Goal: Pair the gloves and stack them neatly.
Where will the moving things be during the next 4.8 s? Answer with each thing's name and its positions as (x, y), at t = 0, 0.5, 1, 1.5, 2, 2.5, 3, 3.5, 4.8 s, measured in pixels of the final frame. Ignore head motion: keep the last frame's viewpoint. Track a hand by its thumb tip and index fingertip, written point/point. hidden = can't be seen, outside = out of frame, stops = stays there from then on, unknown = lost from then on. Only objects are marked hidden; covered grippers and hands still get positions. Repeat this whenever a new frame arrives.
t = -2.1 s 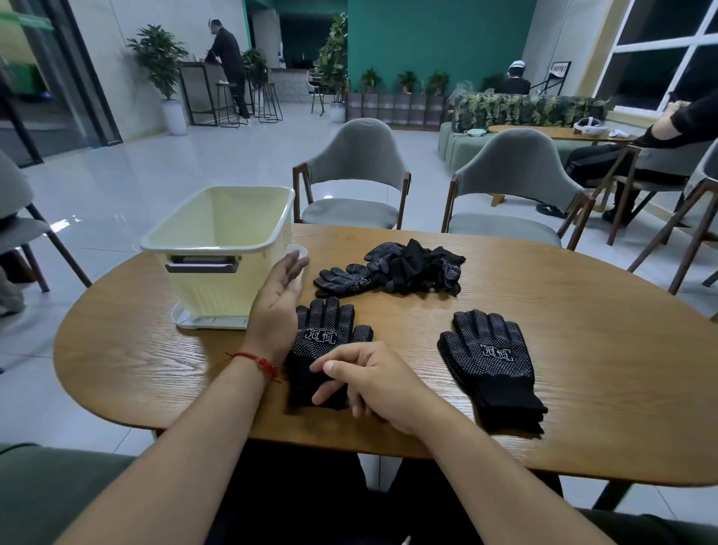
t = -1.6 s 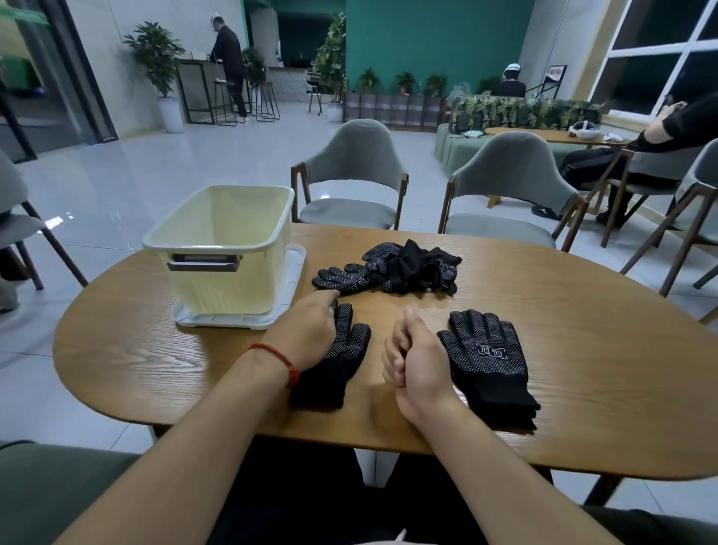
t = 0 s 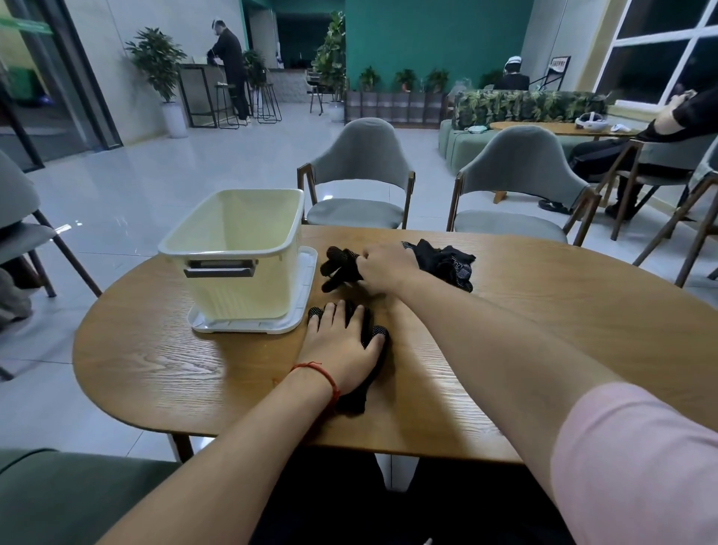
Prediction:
black dotted work glove: (346, 267) (349, 276) (349, 286) (361, 286) (426, 226) (494, 249) (527, 270) (539, 302) (527, 345)
left hand: (380, 329)/(360, 301) (379, 331)/(359, 301) (379, 330)/(359, 301) (381, 331)/(359, 301) (382, 331)/(361, 301) (473, 237)/(505, 291) (505, 265)/(534, 270) (506, 266)/(533, 278) (493, 276)/(511, 291)
right hand: (365, 264)/(369, 271) (370, 284)/(360, 268) (354, 291)/(369, 282) (388, 290)/(389, 294) (430, 192)/(423, 194) (477, 211)/(461, 210) (541, 294)/(520, 271) (552, 340)/(545, 325) (543, 381)/(525, 373)

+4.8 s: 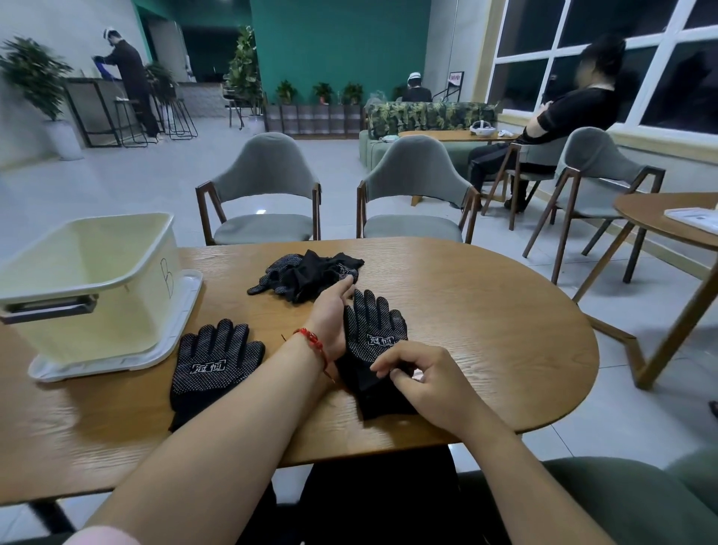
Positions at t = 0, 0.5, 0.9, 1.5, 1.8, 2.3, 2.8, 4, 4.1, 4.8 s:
black dotted work glove: (376, 340) (374, 347) (373, 352) (368, 355) (364, 366) (358, 368) (344, 354) stops
black dotted work glove: hidden hidden hidden hidden hidden hidden (318, 276) (275, 256) (276, 260) (198, 269)
left hand: (357, 280)/(375, 292) (346, 281)/(349, 278) (336, 319)/(343, 300) (350, 359)/(354, 354) (341, 358)/(343, 333) (306, 340)/(304, 316) (294, 331)/(286, 312) (297, 326)/(304, 318) (300, 323)/(308, 317) (164, 259)/(238, 288)
right hand: (397, 371)/(376, 367) (397, 373)/(375, 369) (400, 370)/(378, 370) (400, 354)/(384, 354) (345, 327)/(350, 322) (335, 338)/(350, 318) (317, 270)/(318, 256) (273, 223)/(264, 222) (270, 230)/(263, 229) (201, 246)/(195, 240)

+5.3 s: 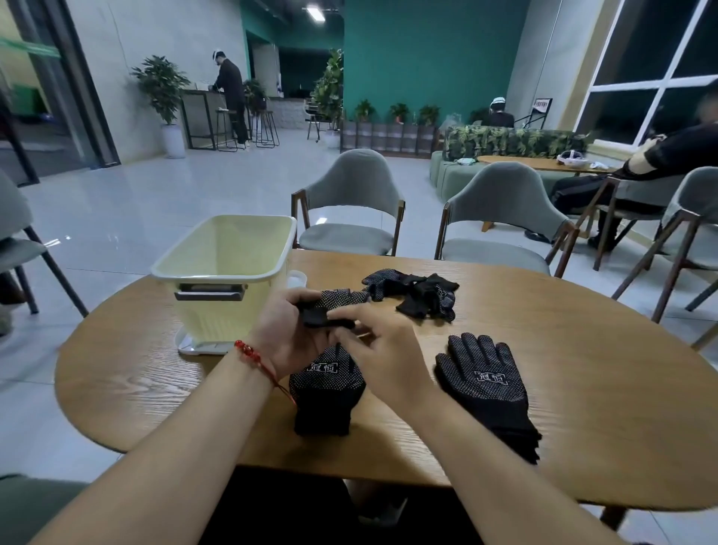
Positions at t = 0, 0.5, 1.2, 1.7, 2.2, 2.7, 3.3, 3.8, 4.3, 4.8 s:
black dotted work glove: (331, 308) (325, 344) (330, 363) (332, 365) (337, 366) (340, 366) (346, 367) (329, 373) stops
left hand: (324, 300)/(347, 304) (311, 280)/(347, 312) (338, 325)/(335, 308) (340, 325)/(327, 302) (329, 315)/(326, 306) (342, 325)/(335, 331) (351, 331)/(342, 333) (305, 337)/(321, 328) (289, 332)/(295, 323) (296, 330)/(306, 326)
right hand: (341, 332)/(331, 317) (343, 378)/(333, 370) (341, 396)/(328, 390) (340, 398)/(325, 393) (340, 397)/(325, 392) (340, 397)/(325, 392) (339, 398)/(324, 393) (337, 401)/(327, 393) (350, 378)/(340, 373) (340, 380)/(344, 354)

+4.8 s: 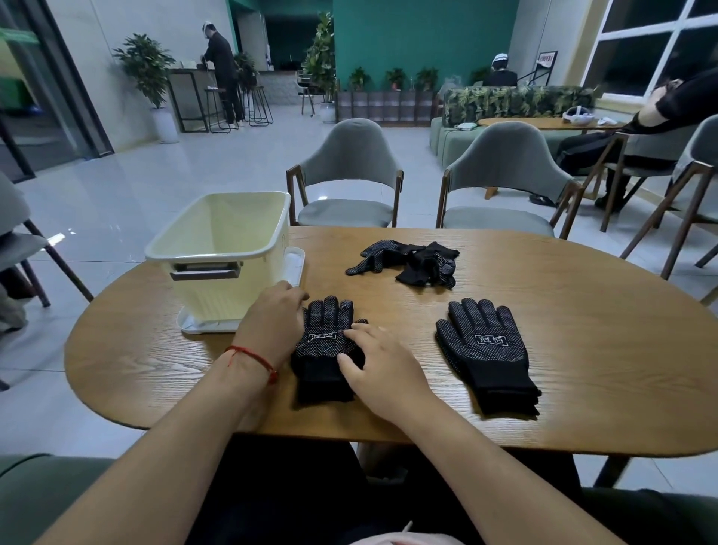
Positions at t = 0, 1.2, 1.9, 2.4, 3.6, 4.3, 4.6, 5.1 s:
black dotted work glove: (381, 255) (380, 255) (390, 261) (389, 283) (344, 240) (320, 240) (321, 291) (326, 326)
left hand: (295, 304)/(305, 299) (369, 327)/(348, 298) (370, 328)/(349, 299) (371, 327)/(349, 298) (343, 315)/(343, 289) (317, 356)/(323, 342) (318, 358)/(321, 340) (307, 350)/(310, 339)
right hand: (341, 349)/(344, 325) (399, 269)/(390, 262) (396, 230)/(384, 227) (408, 272)/(393, 272) (357, 199)/(338, 187) (332, 208)/(313, 205) (328, 267)/(309, 262) (352, 335)/(347, 303)

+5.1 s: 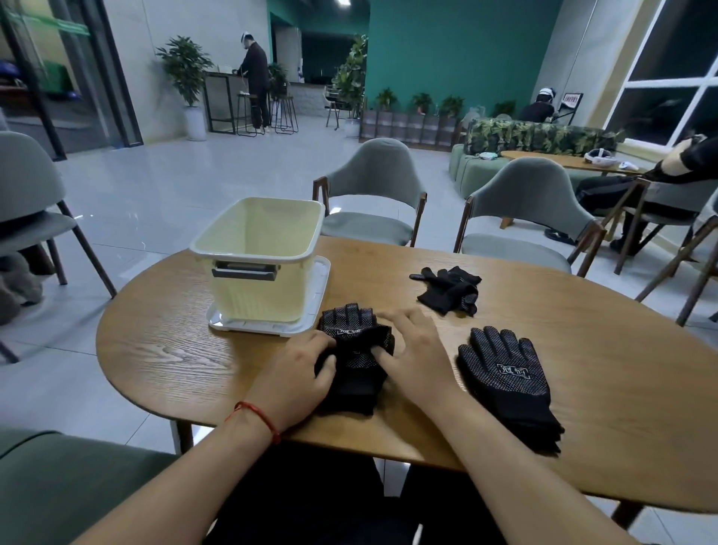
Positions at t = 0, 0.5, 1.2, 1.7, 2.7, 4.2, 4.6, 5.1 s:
black dotted work glove: (353, 337) (354, 341) (354, 348) (356, 350) (352, 352) (359, 360) (363, 361) (367, 359)
left hand: (333, 359)/(335, 348) (329, 356)/(338, 343) (319, 361)/(326, 352) (322, 373)/(340, 364) (321, 367)/(328, 366) (371, 340)/(366, 320) (381, 337)/(364, 309) (372, 334)/(358, 315)
right hand: (377, 349)/(375, 317) (371, 352)/(367, 345) (370, 354)/(366, 355) (392, 328)/(380, 333) (361, 391)/(358, 373) (385, 353)/(378, 351) (404, 349)/(389, 342) (405, 351)/(391, 345)

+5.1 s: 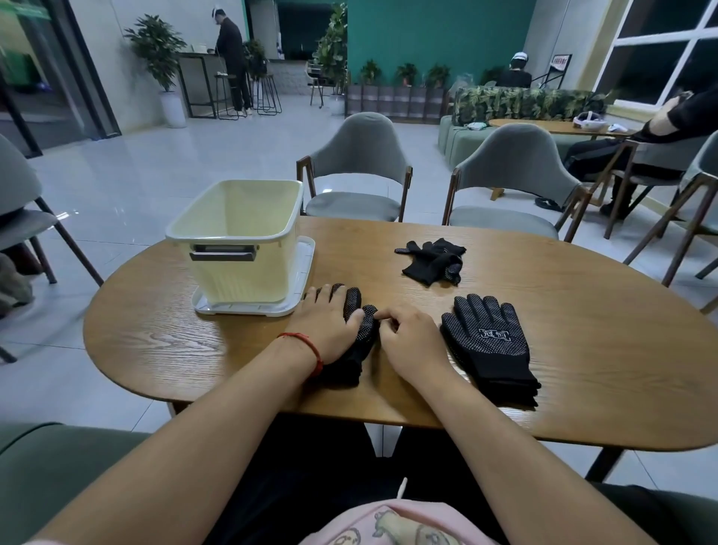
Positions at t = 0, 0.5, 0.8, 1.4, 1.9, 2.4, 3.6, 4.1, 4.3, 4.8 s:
black dotted work glove: (427, 261) (427, 261) (427, 261) (424, 261) (414, 234) (409, 244) (500, 239) (492, 308) (491, 324) (497, 334)
left hand: (356, 309)/(343, 292) (372, 311)/(359, 287) (372, 311)/(359, 287) (368, 308)/(357, 285) (368, 308)/(357, 285) (367, 308)/(356, 284) (494, 367)/(473, 334) (491, 364)/(471, 334) (488, 365)/(467, 341) (490, 371)/(464, 322)
right hand: (390, 323)/(375, 318) (390, 322)/(377, 315) (408, 289)/(401, 277) (433, 272)/(426, 274) (452, 196)/(420, 198) (423, 207)/(428, 197) (516, 200)/(505, 199) (511, 297)/(495, 293) (501, 352)/(486, 341) (507, 365)/(487, 350)

